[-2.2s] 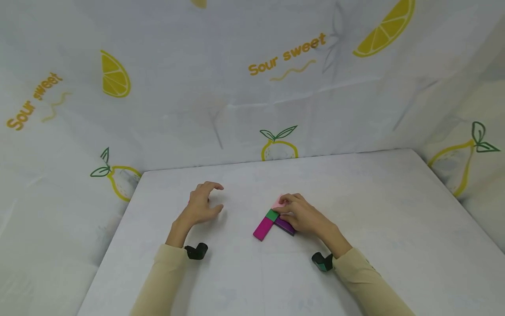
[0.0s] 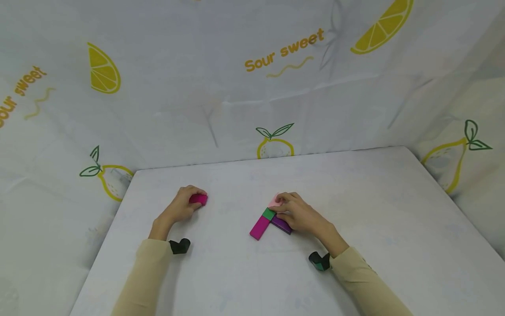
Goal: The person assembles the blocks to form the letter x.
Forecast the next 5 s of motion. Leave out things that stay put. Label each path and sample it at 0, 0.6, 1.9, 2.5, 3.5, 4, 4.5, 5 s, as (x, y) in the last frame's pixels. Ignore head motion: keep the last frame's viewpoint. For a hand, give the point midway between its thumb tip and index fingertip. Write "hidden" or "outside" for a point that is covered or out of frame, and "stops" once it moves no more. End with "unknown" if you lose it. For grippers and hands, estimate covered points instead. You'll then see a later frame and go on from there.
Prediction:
magenta rectangular block: (198, 199) (208, 195) (235, 201) (243, 202) (253, 204) (256, 207) stops
left hand: (208, 201) (218, 198) (245, 202) (252, 204) (263, 207) (266, 209) stops

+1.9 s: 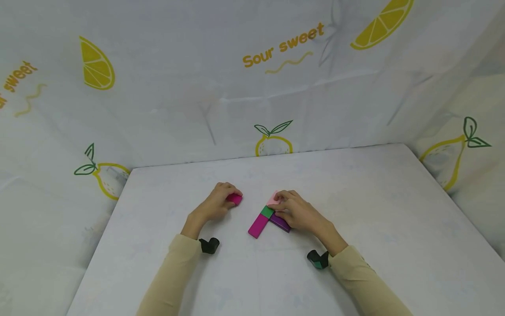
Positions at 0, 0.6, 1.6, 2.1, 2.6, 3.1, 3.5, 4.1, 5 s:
magenta rectangular block: (234, 199) (241, 201) (252, 203) (254, 206) stops
left hand: (243, 201) (251, 203) (262, 205) (265, 207) stops

